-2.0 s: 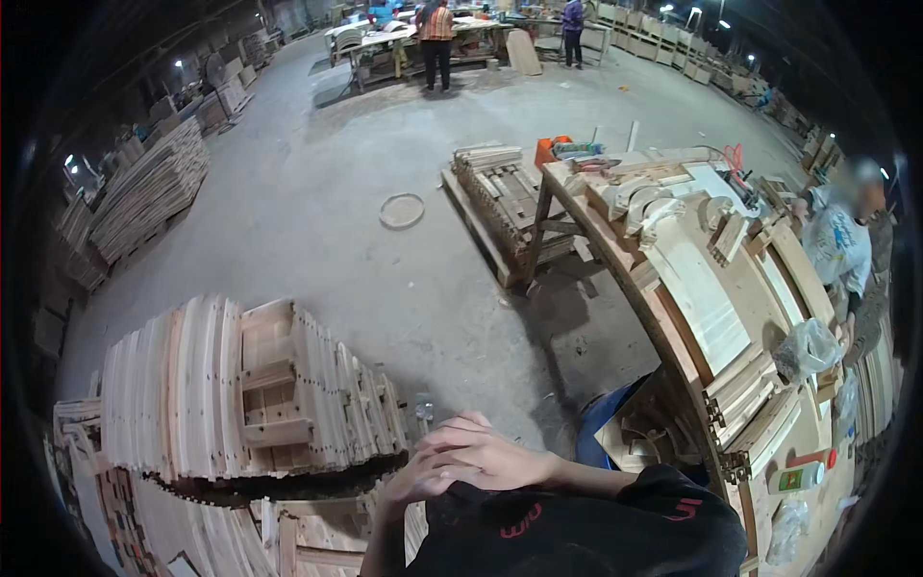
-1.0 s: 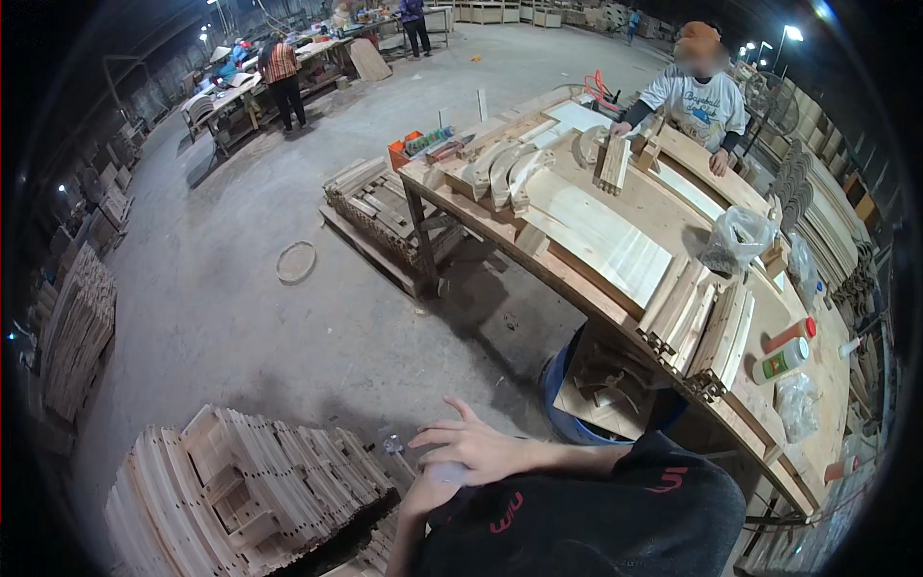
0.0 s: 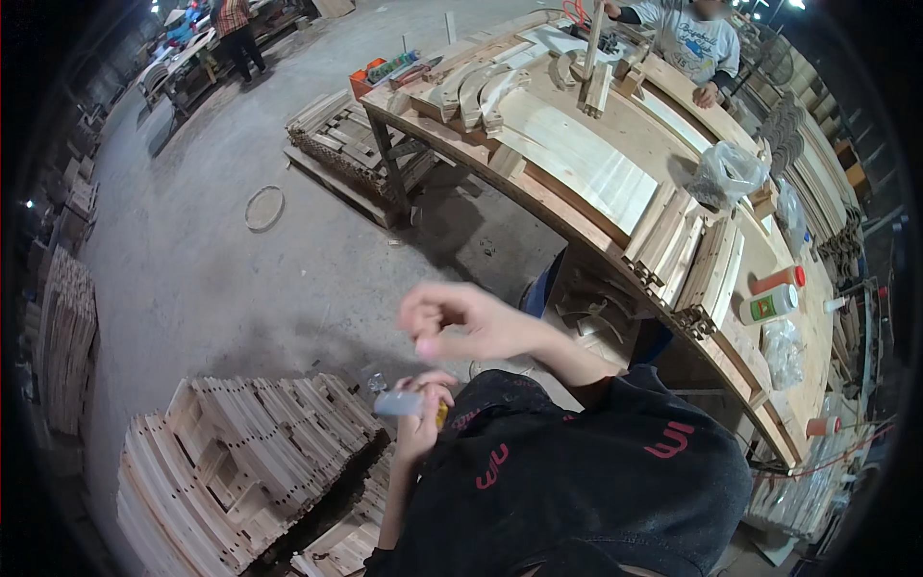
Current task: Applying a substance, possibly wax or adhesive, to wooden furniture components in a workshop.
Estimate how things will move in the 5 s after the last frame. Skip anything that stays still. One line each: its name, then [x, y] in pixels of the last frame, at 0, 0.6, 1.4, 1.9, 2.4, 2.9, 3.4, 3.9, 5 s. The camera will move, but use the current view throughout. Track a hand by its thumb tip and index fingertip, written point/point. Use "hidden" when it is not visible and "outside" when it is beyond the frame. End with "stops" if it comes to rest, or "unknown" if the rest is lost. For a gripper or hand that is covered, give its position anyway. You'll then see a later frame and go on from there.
small plastic bag of yellow adhesive: [421, 408] [374, 413] [372, 410] [390, 401] [450, 427] [457, 426] [453, 415] [409, 383] [408, 388]
left hand: [438, 392]/[449, 391] [405, 397]/[394, 360] [378, 388]/[386, 354] [231, 430]/[229, 392] [372, 401]/[391, 413] [346, 383]/[384, 391] [339, 386]/[384, 379] [364, 365]/[404, 394] [337, 395]/[339, 381]
right hand: [419, 357]/[413, 333] [387, 451]/[346, 400] [385, 434]/[388, 427] [401, 410]/[418, 416] [396, 436]/[385, 433] [387, 398]/[395, 420] [393, 394]/[399, 407] [407, 390]/[408, 401] [421, 390]/[423, 403]

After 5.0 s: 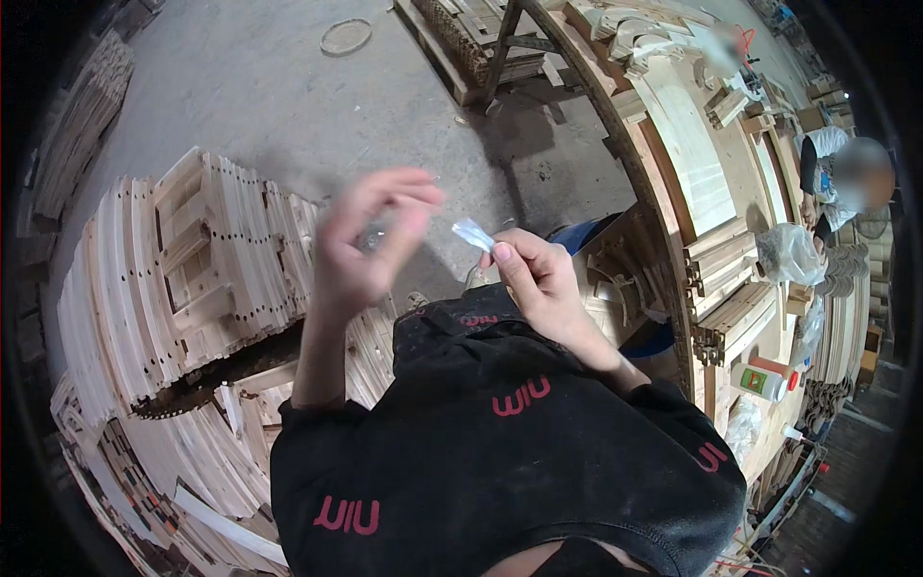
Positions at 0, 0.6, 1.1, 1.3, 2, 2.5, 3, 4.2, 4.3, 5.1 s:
small plastic bag of yellow adhesive: [479, 241] [491, 255] [504, 240] [496, 236] [515, 252] [494, 277] [488, 195] [475, 226] [476, 230] [495, 274]
left hand: [406, 205]/[420, 191] [414, 219]/[416, 206] [452, 226]/[444, 221] [444, 223]/[439, 219] [520, 279]/[518, 240] [516, 246]/[525, 261] [492, 190]/[496, 178] [475, 187]/[467, 196] [477, 193]/[469, 202] [489, 264]/[478, 253]
right hand: [495, 249]/[484, 266] [487, 255]/[480, 266] [478, 254]/[464, 242] [487, 250]/[472, 233] [525, 202]/[516, 239] [570, 191]/[563, 238] [516, 189]/[517, 173] [518, 194]/[528, 176] [511, 202]/[515, 181] [510, 252]/[500, 247]

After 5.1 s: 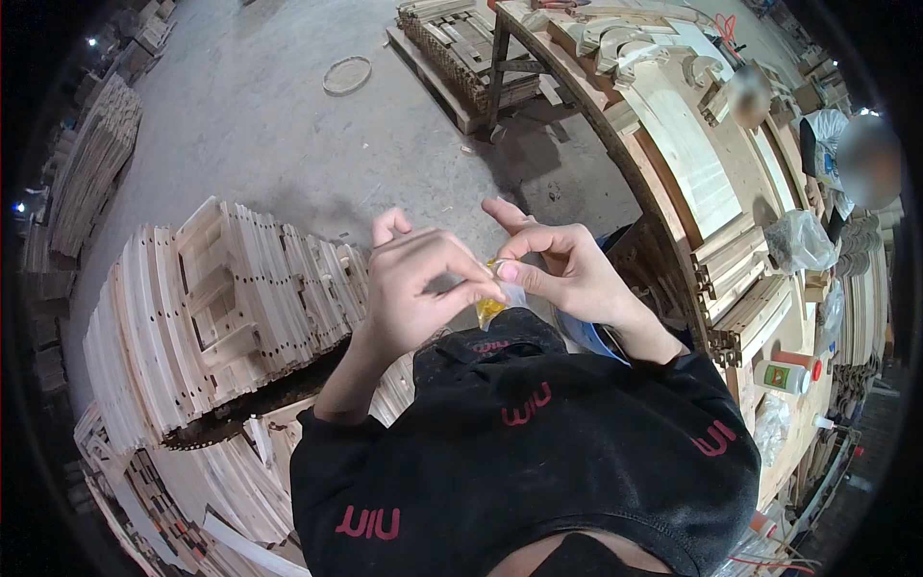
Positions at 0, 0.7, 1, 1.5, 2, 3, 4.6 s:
small plastic bag of yellow adhesive: [493, 299] [493, 302] [520, 293] [501, 280] [498, 303] [472, 302] [450, 291]
left hand: [487, 290]/[475, 281] [497, 310]/[501, 299] [500, 297]/[502, 289] [507, 261]/[486, 251] [508, 288]/[504, 248] [492, 302]/[473, 290] [418, 276]/[429, 274]
right hand: [506, 277]/[497, 274] [520, 326]/[522, 314] [523, 316]/[526, 303] [525, 278]/[541, 270] [515, 271]/[515, 280] [548, 203]/[568, 254] [461, 299]/[464, 275]

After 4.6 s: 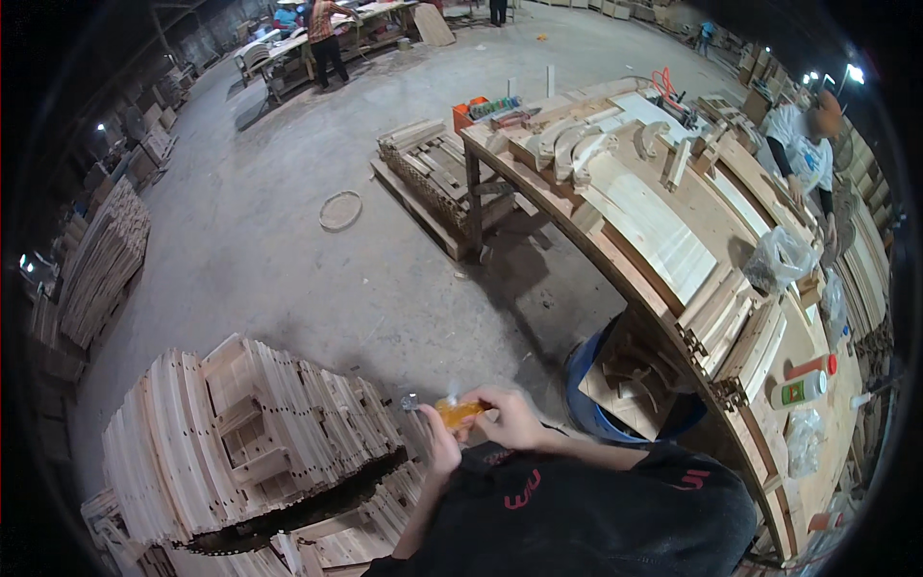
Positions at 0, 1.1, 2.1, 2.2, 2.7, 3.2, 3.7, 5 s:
small plastic bag of yellow adhesive: [457, 413] [479, 401] [493, 390] [485, 401] [480, 388] [465, 406] [440, 407] [465, 406]
left hand: [428, 403]/[438, 400] [467, 391]/[478, 394] [487, 402]/[470, 370] [498, 404]/[481, 373] [455, 390]/[461, 365] [434, 390]/[462, 399] [425, 390]/[434, 389] [463, 394]/[465, 396]
right hand: [466, 418]/[465, 398] [489, 380]/[498, 379] [496, 367]/[505, 380] [487, 368]/[497, 388] [484, 388]/[488, 386] [476, 420]/[465, 396] [475, 412]/[469, 384] [483, 386]/[483, 371]

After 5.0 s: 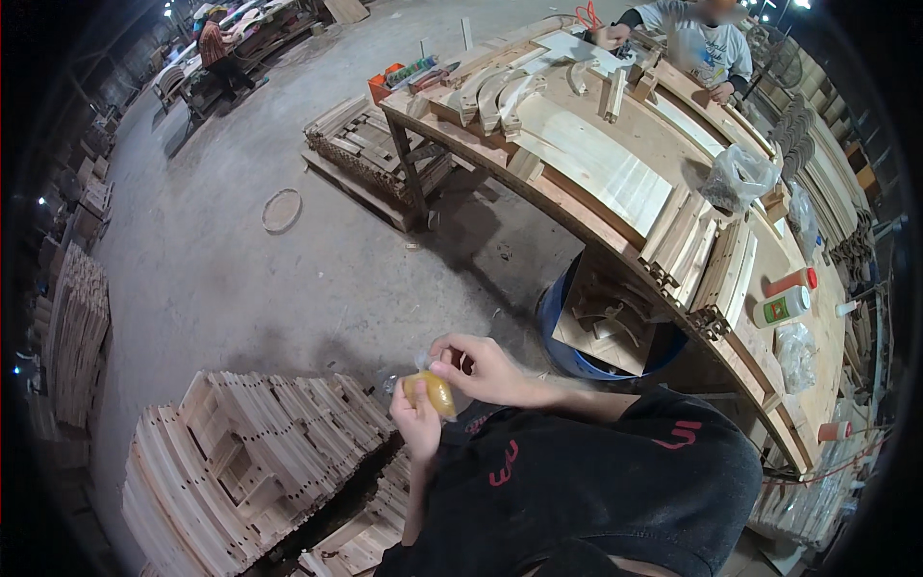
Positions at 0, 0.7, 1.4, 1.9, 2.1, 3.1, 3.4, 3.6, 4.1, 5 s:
small plastic bag of yellow adhesive: [430, 392] [425, 383] [417, 408] [414, 433] [404, 444] [399, 447] [392, 444] [387, 453] [413, 446] [422, 451]
left hand: [425, 380]/[429, 380] [416, 377]/[419, 375] [427, 402]/[425, 398] [415, 441]/[409, 415] [412, 447]/[402, 428] [378, 441]/[403, 430] [407, 447]/[395, 432] [387, 445]/[383, 439] [418, 454]/[404, 432] [431, 454]/[402, 424]
right hand: [441, 369]/[438, 353] [441, 361]/[450, 357] [437, 392]/[435, 370] [409, 427]/[426, 429] [405, 441]/[411, 426] [400, 454]/[393, 438] [390, 442]/[399, 432] [398, 474]/[380, 443] [407, 436]/[425, 439] [414, 430]/[430, 445]

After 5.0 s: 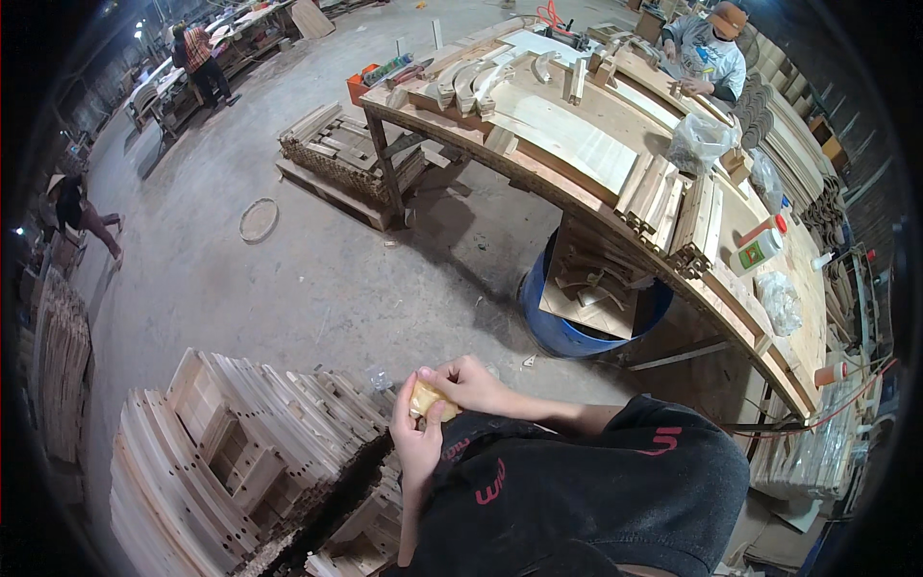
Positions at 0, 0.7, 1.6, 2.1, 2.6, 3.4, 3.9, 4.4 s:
small plastic bag of yellow adhesive: [431, 400] [428, 396] [396, 399] [373, 294] [542, 231] [638, 344] [652, 356] [680, 335]
left hand: [441, 402]/[408, 374] [389, 391]/[433, 391] [369, 403]/[396, 396] [276, 380]/[241, 360] [534, 222]/[532, 240] [652, 336]/[639, 345] [654, 348]/[656, 357] [695, 320]/[665, 350]
right hand: [422, 374]/[439, 395] [432, 391]/[425, 389] [382, 397]/[379, 392] [375, 279]/[374, 283] [550, 237]/[559, 208] [648, 352]/[633, 357] [659, 358]/[659, 363] [678, 328]/[699, 333]

